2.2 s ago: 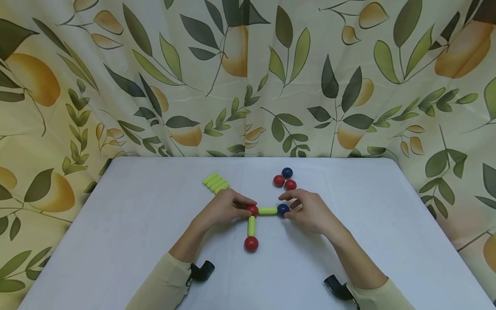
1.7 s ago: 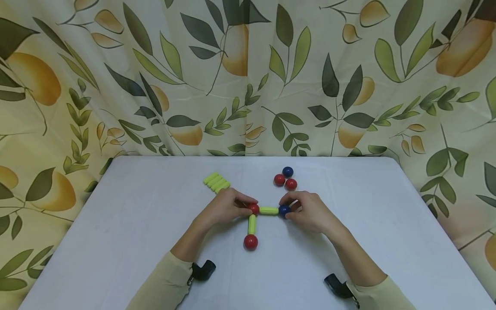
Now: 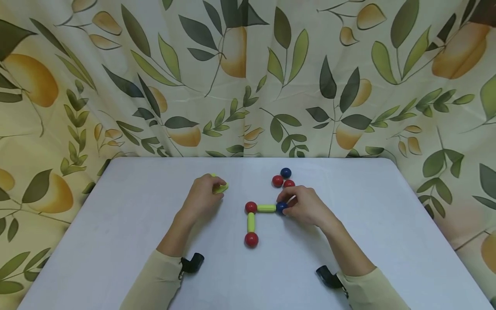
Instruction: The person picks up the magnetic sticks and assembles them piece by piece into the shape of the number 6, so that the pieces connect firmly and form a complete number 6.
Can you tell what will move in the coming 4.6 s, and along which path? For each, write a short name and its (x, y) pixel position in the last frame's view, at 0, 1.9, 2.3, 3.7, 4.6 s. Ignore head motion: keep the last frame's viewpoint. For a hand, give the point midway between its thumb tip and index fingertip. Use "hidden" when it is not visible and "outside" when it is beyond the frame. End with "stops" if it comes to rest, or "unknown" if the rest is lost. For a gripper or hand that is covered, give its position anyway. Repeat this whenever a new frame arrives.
lime green magnetic stick: (221, 189) (221, 196) (221, 196) (230, 213) (247, 248)
left hand: (234, 191) (233, 196) (232, 196) (243, 208) (259, 241)

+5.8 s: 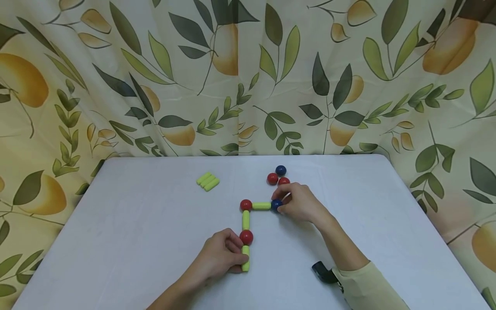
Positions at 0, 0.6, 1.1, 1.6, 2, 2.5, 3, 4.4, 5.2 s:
left hand: (255, 252) (255, 252) (255, 251) (254, 252) (252, 250) (251, 244) (250, 244) (257, 207) (258, 209)

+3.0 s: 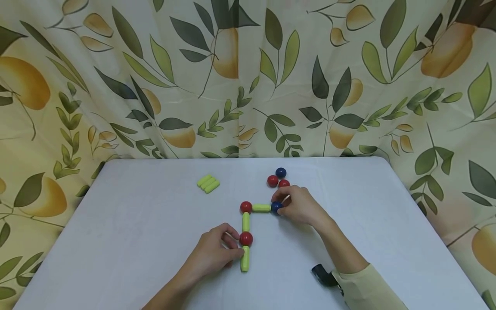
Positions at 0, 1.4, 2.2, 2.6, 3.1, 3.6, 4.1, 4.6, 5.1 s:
red magnetic ball: (284, 184) (284, 184) (284, 184) (284, 184) (284, 184) (285, 186) (290, 194) (291, 197) (282, 209)
left hand: (250, 246) (257, 209) stops
right hand: (284, 207) (285, 208) (285, 207) (287, 200) (294, 185) (293, 189) (297, 192) (298, 195) (288, 211)

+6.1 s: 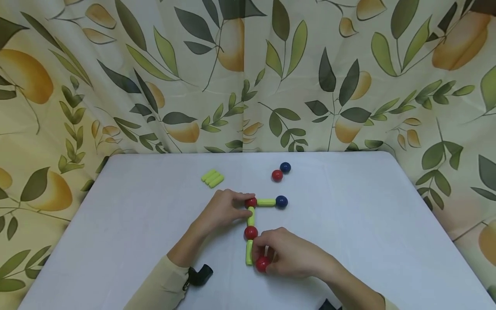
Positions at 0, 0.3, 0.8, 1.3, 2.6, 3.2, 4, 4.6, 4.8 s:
red magnetic ball: (263, 264) (259, 272) (254, 274) (251, 272) stops
right hand: (269, 265) (266, 272) (262, 274) (258, 271) (256, 266) (259, 267) (258, 265) (263, 256) (268, 244)

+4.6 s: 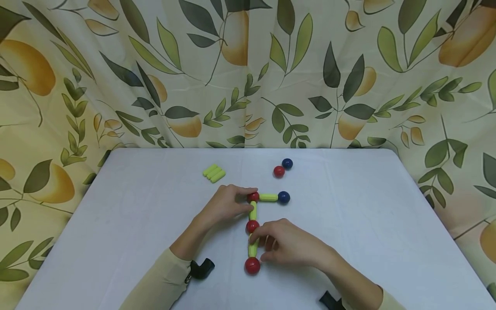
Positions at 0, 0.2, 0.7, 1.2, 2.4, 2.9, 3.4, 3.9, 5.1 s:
lime green magnetic stick: (218, 176) (218, 176) (218, 176) (218, 176) (218, 176) (219, 178) (220, 188) (224, 193) (266, 218)
left hand: (265, 199) (265, 199) (265, 198) (265, 198) (238, 179) (232, 181) (230, 186) (236, 193) (280, 218)
right hand: (265, 252) (270, 240) (289, 201) (288, 197) stops

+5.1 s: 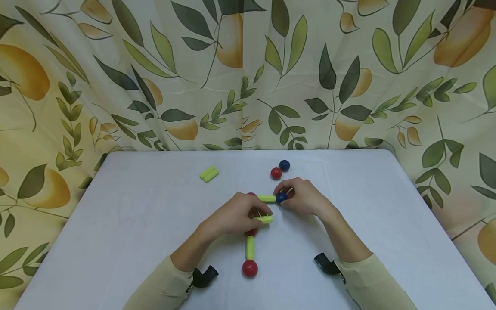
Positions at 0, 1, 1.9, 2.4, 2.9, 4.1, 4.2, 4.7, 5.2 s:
lime green magnetic stick: (263, 220) (269, 229) stops
left hand: (277, 220) (283, 230) (282, 234) (282, 234) (281, 228) (262, 203) (258, 198) (232, 178) (228, 179)

